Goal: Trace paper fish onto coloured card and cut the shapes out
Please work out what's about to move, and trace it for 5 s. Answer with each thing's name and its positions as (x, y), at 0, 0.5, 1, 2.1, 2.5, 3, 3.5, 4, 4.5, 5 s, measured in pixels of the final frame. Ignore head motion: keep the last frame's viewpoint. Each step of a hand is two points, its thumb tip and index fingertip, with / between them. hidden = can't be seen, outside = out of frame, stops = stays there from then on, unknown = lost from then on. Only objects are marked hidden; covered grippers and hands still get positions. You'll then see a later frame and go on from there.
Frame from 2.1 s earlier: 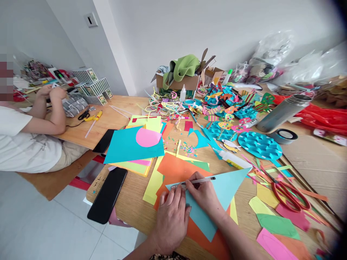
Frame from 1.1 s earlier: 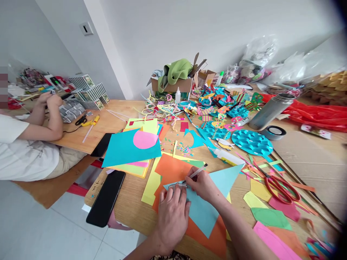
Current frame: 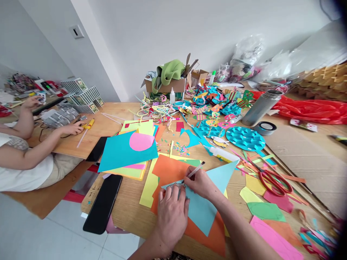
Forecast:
clear pen with black end: (194, 172) (195, 172) (198, 172) (200, 176) stops
right hand: (187, 179)/(187, 180) (188, 178)/(189, 179) (190, 177)/(192, 179) (191, 179)/(193, 181) (192, 179)/(193, 182) stops

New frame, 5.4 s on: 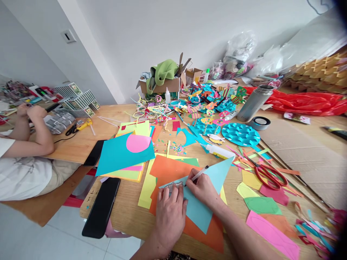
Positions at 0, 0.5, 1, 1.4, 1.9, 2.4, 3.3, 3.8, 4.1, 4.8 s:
clear pen with black end: (197, 176) (192, 174) (171, 171) (171, 172) (169, 173) (168, 174) (167, 176) (165, 177) (171, 173) (188, 194)
left hand: (184, 199)/(182, 186) (187, 202)/(181, 186) (189, 207)/(179, 193) (189, 208)/(178, 194) (189, 209)/(178, 193) (189, 209)/(179, 194) (189, 210)/(180, 198) (188, 211)/(180, 204) (188, 211)/(179, 206) (188, 210)/(179, 201)
right hand: (189, 181)/(191, 183) (178, 179)/(182, 181) (164, 177)/(167, 181) (164, 178)/(167, 182) (163, 179)/(166, 183) (163, 181)/(166, 184) (163, 183)/(166, 186) (163, 183)/(166, 186) (163, 178)/(167, 183) (178, 188)/(174, 189)

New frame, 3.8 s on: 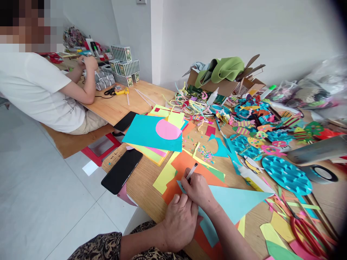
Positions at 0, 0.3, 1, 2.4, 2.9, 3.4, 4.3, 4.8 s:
clear pen with black end: (190, 174) (200, 174) (210, 202) (210, 203) (207, 200) (203, 201) (203, 203) (205, 201)
left hand: (201, 216)/(195, 206) (201, 216)/(193, 207) (203, 216)/(194, 203) (192, 188)/(202, 162) (190, 187)/(204, 165) stops
right hand: (184, 179)/(188, 183) (188, 175)/(191, 181) (201, 191)/(195, 190) (201, 190)/(196, 190) (194, 192)/(191, 190) (189, 192)/(190, 196) (191, 193)/(190, 198) (192, 193)/(192, 198)

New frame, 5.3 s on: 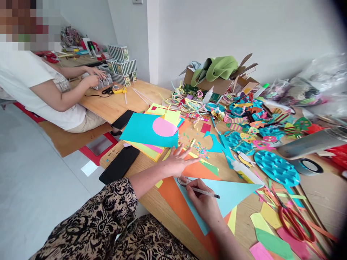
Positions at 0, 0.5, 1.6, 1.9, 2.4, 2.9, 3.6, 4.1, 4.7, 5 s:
clear pen with black end: (201, 191) (203, 191) (204, 188) (203, 187) (203, 188) (203, 189) (213, 198) (207, 199) (205, 201) (206, 202)
left hand: (188, 181)/(200, 159) (187, 181)/(200, 159) (188, 176)/(200, 160) (188, 175)/(197, 162) (177, 183)/(191, 174) (179, 185)/(193, 178) (176, 184)/(190, 177) (177, 184)/(190, 178) (179, 184)/(191, 180) (182, 185)/(191, 183)
right hand: (188, 186)/(188, 191) (189, 186)/(191, 192) (192, 184)/(192, 189) (192, 185)/(192, 188) (193, 185)/(191, 188) (193, 184)/(192, 188) (197, 189)/(195, 192) (193, 191)/(192, 195) (192, 191)/(193, 197) (193, 192)/(194, 198)

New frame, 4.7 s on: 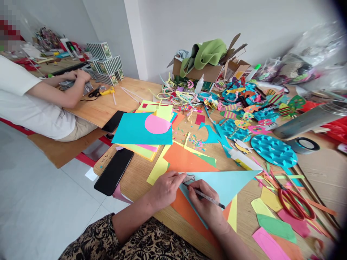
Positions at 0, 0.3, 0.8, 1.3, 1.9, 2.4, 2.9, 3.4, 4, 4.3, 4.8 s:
clear pen with black end: (204, 196) (205, 197) (206, 196) (207, 195) (207, 196) (208, 196) stops
left hand: (177, 182)/(188, 175) (179, 182)/(188, 178) (183, 184)/(187, 185) (183, 184)/(188, 184) (184, 185)/(187, 184) (184, 185)/(186, 185) (183, 181)/(188, 183) (186, 185)/(188, 185) stops

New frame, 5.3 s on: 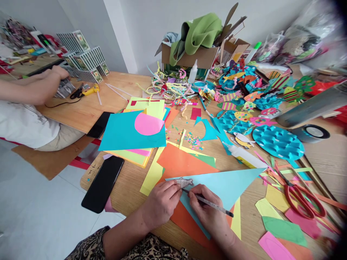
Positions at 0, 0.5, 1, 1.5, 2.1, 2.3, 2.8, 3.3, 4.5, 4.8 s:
clear pen with black end: (208, 202) (208, 195) (210, 197) (210, 197) (211, 199) (211, 199) (211, 199) (212, 198) (213, 194) (213, 195)
left hand: (180, 195)/(185, 192) (181, 195)/(184, 193) (181, 195)/(185, 192) (181, 195)/(185, 193) (181, 195)/(184, 193) (181, 194)/(185, 192) (182, 192)/(186, 187) (181, 191)/(187, 186) (184, 193)/(189, 187) (182, 191)/(184, 194)
right hand: (192, 192)/(192, 200) (192, 188)/(193, 197) (194, 190)/(195, 198) (193, 191)/(195, 198) (194, 190)/(194, 197) (194, 190)/(194, 197) (194, 190)/(195, 197) (195, 188)/(196, 196) (197, 186)/(199, 193) (197, 187)/(199, 195)

